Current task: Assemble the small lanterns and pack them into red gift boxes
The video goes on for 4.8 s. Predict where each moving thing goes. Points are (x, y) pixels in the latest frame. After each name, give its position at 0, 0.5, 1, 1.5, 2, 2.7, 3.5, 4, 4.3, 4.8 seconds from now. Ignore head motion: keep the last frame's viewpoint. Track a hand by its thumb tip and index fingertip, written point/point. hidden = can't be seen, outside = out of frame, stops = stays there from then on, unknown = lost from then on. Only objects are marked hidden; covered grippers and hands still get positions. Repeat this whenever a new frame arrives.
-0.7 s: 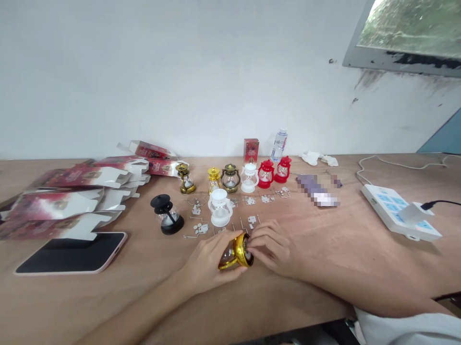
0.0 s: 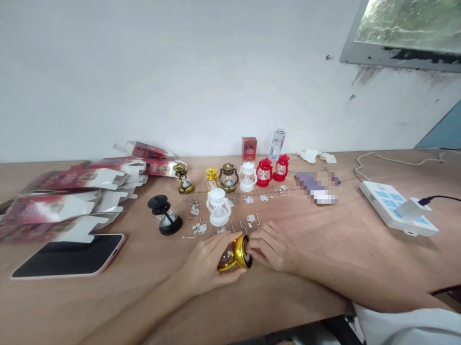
shiny gold lantern: (234, 254) (234, 253) (234, 253) (234, 252) (234, 252) (235, 251) (232, 244) stops
left hand: (240, 267)/(243, 236) (240, 267)/(242, 236) (239, 264)/(243, 236) (239, 263)/(244, 235) (239, 264)/(243, 236) (240, 265)/(245, 236) (239, 256)/(239, 231) stops
right hand: (250, 248)/(248, 249) (252, 251)/(248, 252) (251, 251)/(245, 244) (251, 252)/(248, 250) (250, 251)/(248, 248) (252, 251)/(247, 247) (254, 220)/(253, 222) (255, 226)/(251, 225) (251, 241)/(246, 239) (250, 243)/(246, 244)

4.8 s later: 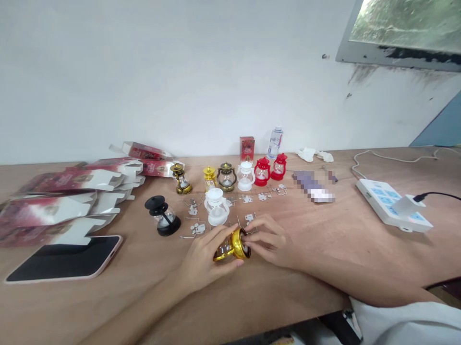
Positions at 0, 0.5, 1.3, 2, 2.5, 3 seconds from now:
shiny gold lantern: (232, 246) (233, 248) (233, 249) (233, 247) (236, 240) (227, 226)
left hand: (238, 258)/(239, 228) (239, 258)/(240, 229) (241, 261)/(242, 231) (239, 258)/(239, 229) (242, 248)/(240, 223) (229, 236)/(222, 221)
right hand: (248, 242)/(245, 243) (248, 243)/(245, 244) (248, 246)/(245, 246) (250, 242)/(247, 239) (249, 235)/(249, 237) (251, 227)/(248, 227)

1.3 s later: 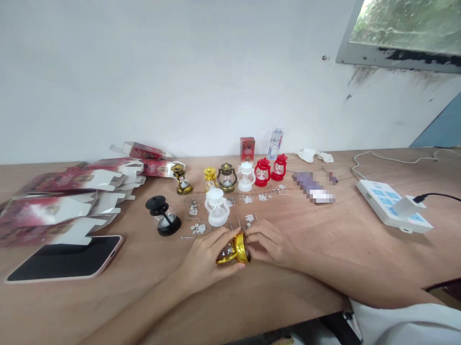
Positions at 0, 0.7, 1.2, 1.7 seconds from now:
shiny gold lantern: (233, 249) (233, 247) (237, 240) (227, 226)
left hand: (241, 262)/(242, 231) (240, 258)/(240, 229) (243, 248)/(240, 224) (229, 236)/(223, 221)
right hand: (248, 246)/(245, 246) (250, 242)/(247, 240) (249, 235)/(250, 238) (251, 228)/(249, 227)

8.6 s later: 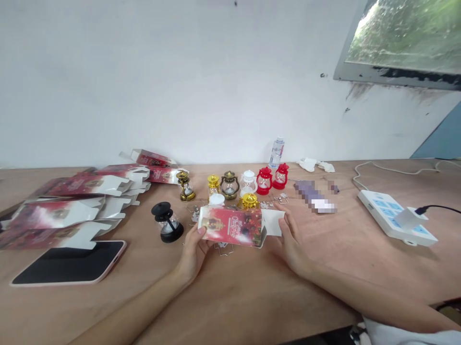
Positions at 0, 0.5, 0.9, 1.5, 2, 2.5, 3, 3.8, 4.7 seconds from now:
red gift box: (234, 226) (235, 230) (243, 231) (196, 145) (224, 145) (221, 150) (222, 146) (217, 142) (235, 135)
black lantern with curved side arms: hidden hidden hidden (283, 203) (274, 214) stops
left hand: (206, 225)/(213, 220) (208, 231)/(211, 223) (223, 248)/(219, 226) (199, 169)/(171, 124) (225, 161)/(213, 125) (231, 165)/(218, 139) (228, 164)/(215, 141) (222, 162)/(204, 138) (229, 169)/(228, 150)

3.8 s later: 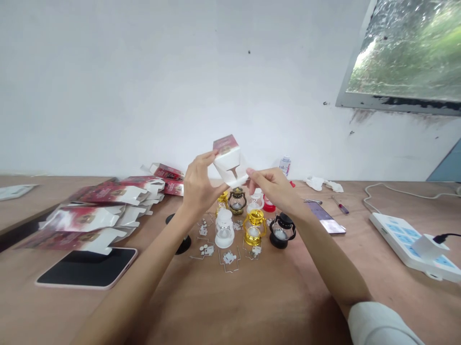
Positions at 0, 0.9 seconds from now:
red gift box: (230, 161) (246, 155)
left hand: (233, 178)/(220, 158) (239, 185)/(240, 168)
right hand: (246, 168)/(251, 193) (246, 165)/(244, 162)

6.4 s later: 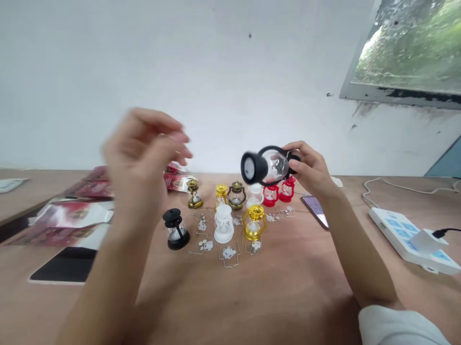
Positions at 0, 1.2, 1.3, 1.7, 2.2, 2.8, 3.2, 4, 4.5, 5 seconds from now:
black lantern with curved side arms: (269, 166) (249, 179) (249, 179) (237, 169) (227, 160) (234, 164) (251, 180) (249, 182) (250, 180) (242, 174)
left hand: (202, 147)/(198, 141) (243, 185)/(253, 168) (244, 186)/(253, 168) (240, 180)/(238, 155) (232, 166)/(219, 146) (237, 172)/(228, 149) (247, 190)/(257, 168) (245, 190)/(256, 171) (246, 189)/(254, 169) (240, 182)/(244, 161)
right hand: (285, 161)/(277, 151) (263, 173)/(259, 178) (266, 173)/(260, 177) (281, 179)/(281, 183) (282, 228)/(279, 233) (278, 232)/(274, 237) (283, 173)/(279, 177) (266, 188)/(261, 195) (287, 185)/(284, 191) (281, 222)/(282, 220)

